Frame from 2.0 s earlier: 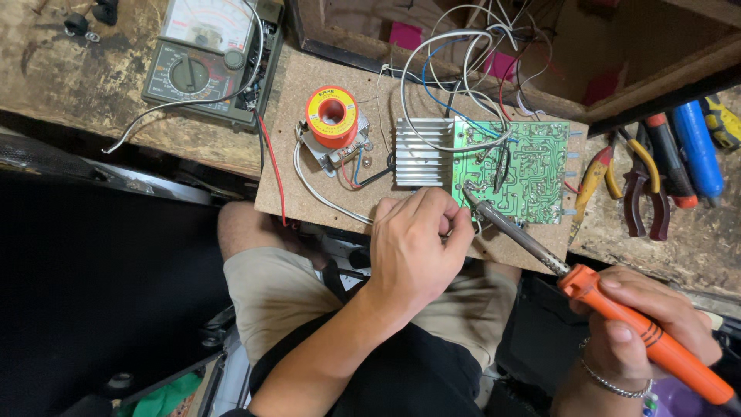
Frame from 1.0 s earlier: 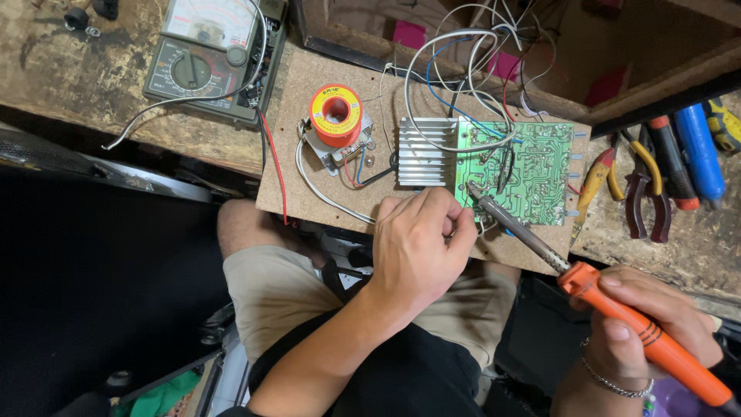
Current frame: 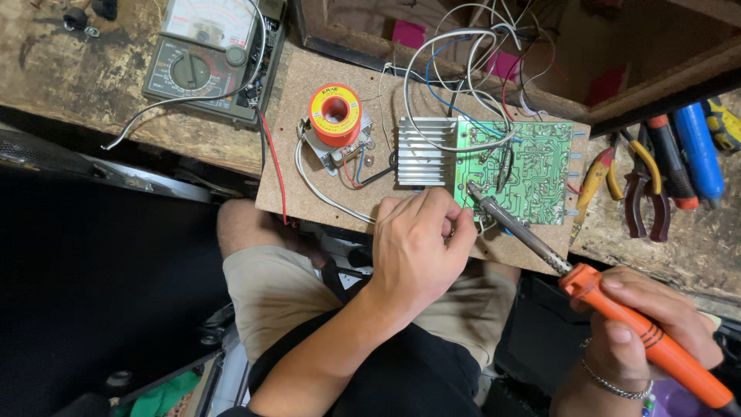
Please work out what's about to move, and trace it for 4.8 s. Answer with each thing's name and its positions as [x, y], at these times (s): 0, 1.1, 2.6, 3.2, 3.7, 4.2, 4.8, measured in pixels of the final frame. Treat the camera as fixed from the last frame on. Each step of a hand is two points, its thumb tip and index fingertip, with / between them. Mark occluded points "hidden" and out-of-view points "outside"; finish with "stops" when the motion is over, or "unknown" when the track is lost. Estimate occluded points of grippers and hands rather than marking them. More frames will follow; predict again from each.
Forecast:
orange-handled soldering iron: [582, 283] [628, 297] hidden outside outside hidden hidden
yellow-handled cutting pliers: [630, 159] [630, 159] [630, 159] [630, 159] [630, 159] [630, 159] [601, 246]
left hand: [464, 209]/[453, 223] [463, 208]/[451, 223] [468, 206]/[456, 223] [478, 201]/[469, 214] [489, 206]/[482, 206] [478, 202]/[478, 199] [469, 199]/[462, 200]
right hand: [616, 324]/[616, 286] [674, 342]/[666, 298] unknown

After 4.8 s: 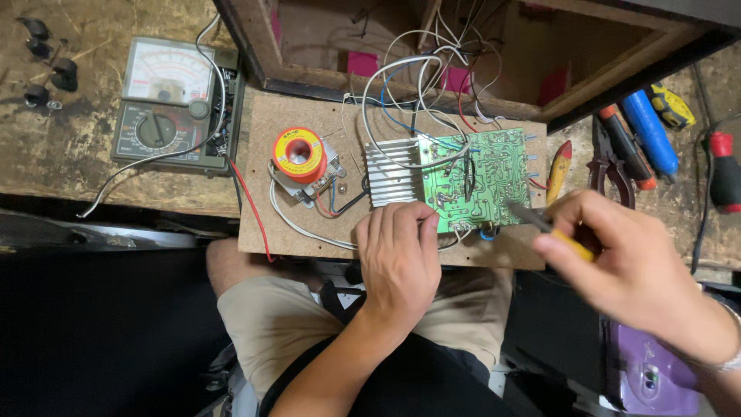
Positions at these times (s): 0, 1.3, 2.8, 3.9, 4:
yellow-handled cutting pliers: [564, 240] [486, 231] [482, 230] [615, 199] [598, 202]
left hand: [433, 216]/[428, 217] [432, 220]/[427, 220] [436, 224]/[434, 227] [81, 267]/[111, 265] [7, 177]/[44, 195]
right hand: [541, 245]/[566, 243] [479, 242]/[511, 253] [469, 242]/[499, 239] [629, 183]/[626, 210] [603, 191]/[610, 211]

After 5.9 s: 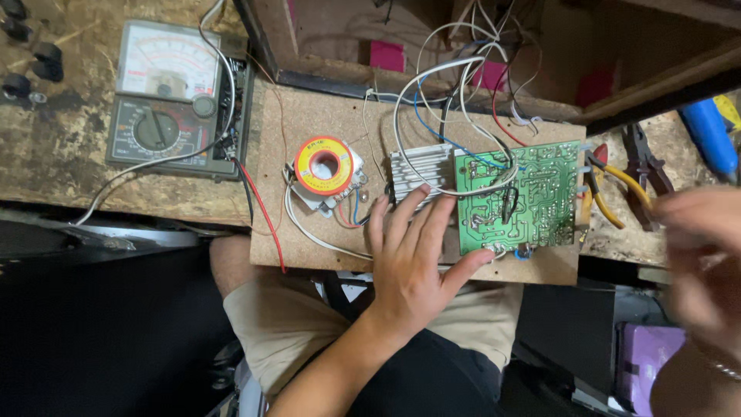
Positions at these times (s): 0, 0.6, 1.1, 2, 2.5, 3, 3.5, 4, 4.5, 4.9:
right hand: [635, 252]/[620, 220] [482, 250]/[501, 215] [507, 217]/[500, 211] [508, 212]/[510, 212] [509, 214]/[516, 215] [507, 217]/[516, 218] [496, 228]/[519, 218] [504, 220]/[520, 217] [495, 229]/[521, 218] [488, 256]/[520, 218]

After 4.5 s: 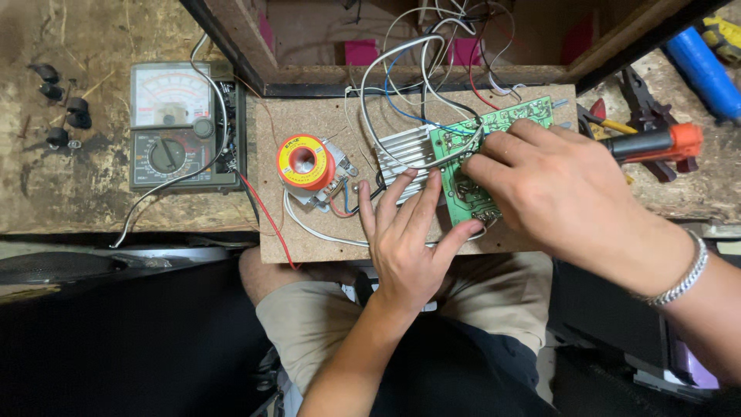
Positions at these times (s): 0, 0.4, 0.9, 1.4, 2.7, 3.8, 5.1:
right hand: [473, 198]/[495, 182] [474, 226]/[496, 183] [464, 220]/[495, 183] [462, 230]/[495, 185] [464, 221]/[497, 184] [493, 184]/[498, 184] [476, 174]/[497, 172]

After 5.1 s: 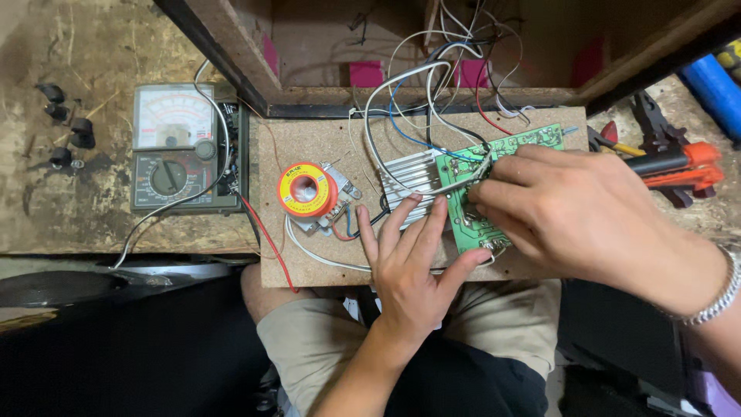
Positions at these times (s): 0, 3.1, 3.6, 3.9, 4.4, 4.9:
orange-handled soldering iron: hidden [729, 288] [606, 310] [619, 329] [590, 322] [591, 322]
black and orange utility knife: [625, 168] [650, 135] stops
orange solder spool with yellow label: [307, 190] [518, 361] [494, 384] [406, 293] [407, 272] [413, 267]
left hand: [486, 251]/[444, 201] [566, 377]/[548, 354] [506, 404]/[506, 377] [424, 271]/[423, 276] [419, 243]/[422, 246] [423, 242]/[425, 245]
right hand: [482, 205]/[504, 203] [733, 336]/[688, 274] [585, 359]/[595, 356] [658, 383]/[674, 341] [638, 364]/[636, 334] [638, 363]/[638, 333]

